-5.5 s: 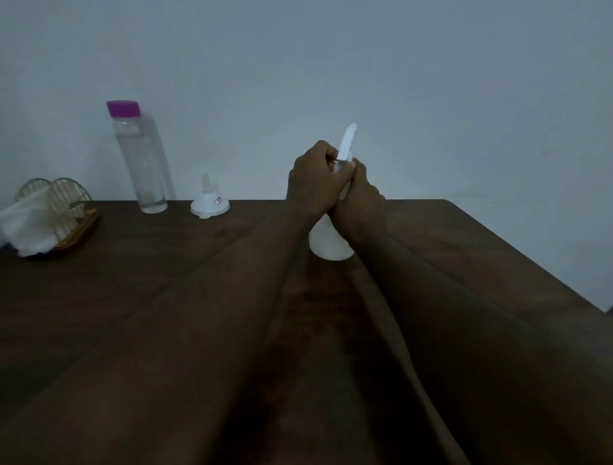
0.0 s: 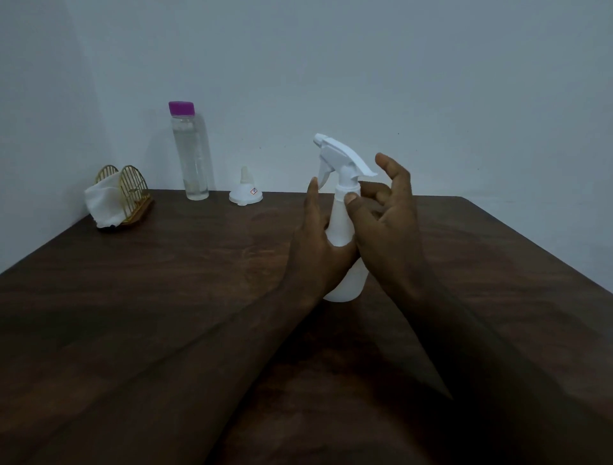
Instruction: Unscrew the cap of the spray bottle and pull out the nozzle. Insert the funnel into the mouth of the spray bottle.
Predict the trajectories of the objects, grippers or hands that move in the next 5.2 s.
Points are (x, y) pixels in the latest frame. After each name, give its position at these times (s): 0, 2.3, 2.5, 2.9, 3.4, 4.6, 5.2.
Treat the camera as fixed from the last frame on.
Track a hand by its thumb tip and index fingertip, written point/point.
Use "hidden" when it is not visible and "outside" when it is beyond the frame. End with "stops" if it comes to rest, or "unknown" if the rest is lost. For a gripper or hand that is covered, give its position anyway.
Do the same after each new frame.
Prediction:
white spray bottle body: hidden (345, 257) (342, 257) (323, 246) (295, 209) (290, 207) (288, 204)
white spray nozzle with tube: (343, 162) (352, 149) (393, 124) (421, 174) (417, 205) (426, 199) (422, 201)
right hand: (347, 195)/(370, 159) (347, 177)/(354, 164) (374, 148)/(378, 148) (425, 158)/(429, 152) (428, 193)/(418, 194) (439, 186)/(427, 182) (431, 200)/(415, 188)

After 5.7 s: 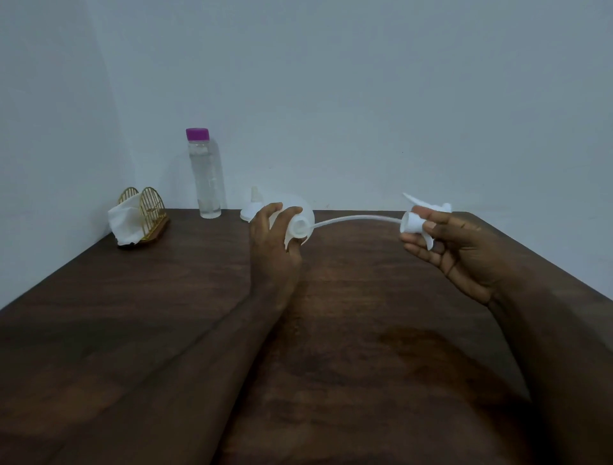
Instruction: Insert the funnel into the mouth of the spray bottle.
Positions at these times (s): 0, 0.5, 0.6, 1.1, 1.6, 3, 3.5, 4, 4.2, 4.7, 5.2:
white spray bottle body: (295, 221) (296, 221) (297, 220) (298, 221) (300, 220) (325, 264) (328, 265) (326, 264) (321, 259) stops
white spray nozzle with tube: (420, 221) (434, 219) (433, 219) (435, 222) (435, 223) (532, 190) (458, 283) (460, 285) (454, 284) stops
left hand: (296, 240)/(298, 209) (295, 237)/(296, 210) (297, 236)/(296, 209) (298, 236)/(298, 209) (302, 237)/(301, 211) (330, 237)/(316, 230) (333, 239)/(319, 227) (321, 226)/(307, 211) (291, 217)/(292, 210) (253, 239)/(241, 228) (215, 240)/(204, 227)
right hand: (426, 226)/(409, 212) (449, 204)/(430, 205) (444, 208)/(426, 207) (443, 209)/(426, 206) (442, 213)/(428, 213) (506, 198)/(556, 165) (475, 295)/(465, 279) (475, 304)/(468, 286) (436, 283)/(439, 277) (238, 293)/(238, 291) (217, 243)/(236, 236)

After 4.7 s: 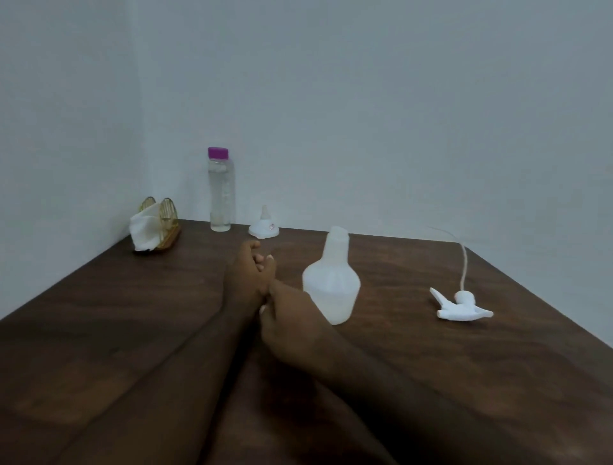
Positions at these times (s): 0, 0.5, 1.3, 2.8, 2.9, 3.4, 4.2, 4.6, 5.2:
white spray bottle body: (332, 280) (332, 280) (332, 280) (331, 295) (331, 292) (338, 283) (345, 284) stops
white plastic funnel: (263, 226) (263, 226) (257, 222) (351, 256) (356, 267) (385, 222) (347, 206) stops
left hand: (270, 254)/(259, 243) (230, 252)/(219, 239) (228, 235)/(223, 223) (351, 285)/(325, 249) (351, 297)/(330, 254) (346, 281)/(320, 240) (354, 279)/(329, 247) (369, 297)/(336, 254) (370, 298)/(329, 253)
right hand: (260, 303)/(257, 302) (232, 255)/(249, 250) (250, 229)/(267, 226) (345, 276)/(364, 226) (354, 286)/(381, 235) (390, 215)/(398, 190) (330, 201)/(342, 188) (327, 201)/(352, 180) (322, 215)/(345, 172)

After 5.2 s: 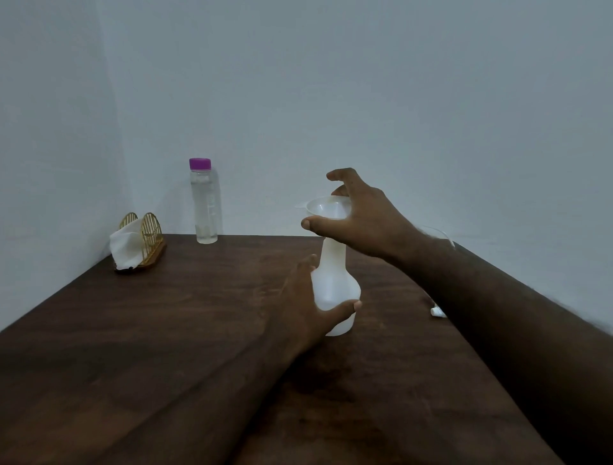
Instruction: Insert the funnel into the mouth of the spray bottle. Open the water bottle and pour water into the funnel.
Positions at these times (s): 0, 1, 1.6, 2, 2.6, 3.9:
clear water bottle: (204, 205) (204, 205) (204, 205) (204, 205) (201, 201) (238, 269)
purple bottle cap: (200, 164) (200, 164) (200, 164) (200, 164) (198, 164) (235, 196)
left hand: (361, 301)/(318, 258) (348, 291)/(312, 255) (345, 284)/(309, 251) unknown
right hand: (305, 219)/(326, 175) (323, 204)/(348, 168) (339, 174)/(356, 156) (212, 284)/(215, 284) (181, 220)/(212, 207) (210, 275)/(233, 251)

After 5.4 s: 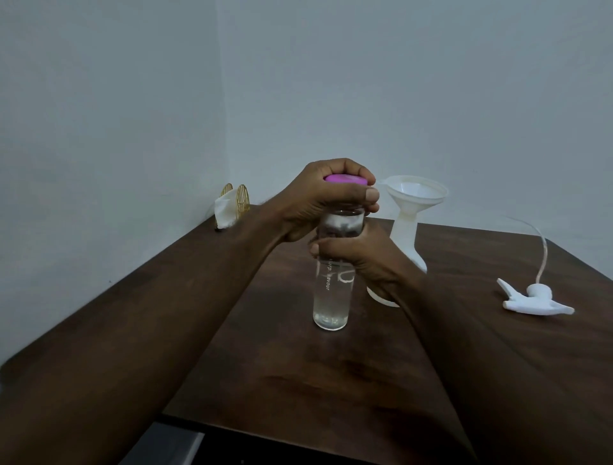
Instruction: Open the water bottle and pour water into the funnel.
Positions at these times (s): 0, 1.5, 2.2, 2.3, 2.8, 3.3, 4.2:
left hand: (373, 199)/(371, 187) (371, 200)/(364, 192) (340, 182)/(354, 173) (341, 183)/(357, 175) (380, 193)/(350, 167) (382, 194)/(336, 157) (322, 167)/(341, 185)
right hand: (311, 246)/(319, 236) (316, 248)/(316, 239) (317, 250)/(323, 243) (318, 250)/(323, 242) (313, 244)/(319, 216) (313, 242)/(317, 217) (315, 248)/(314, 233)

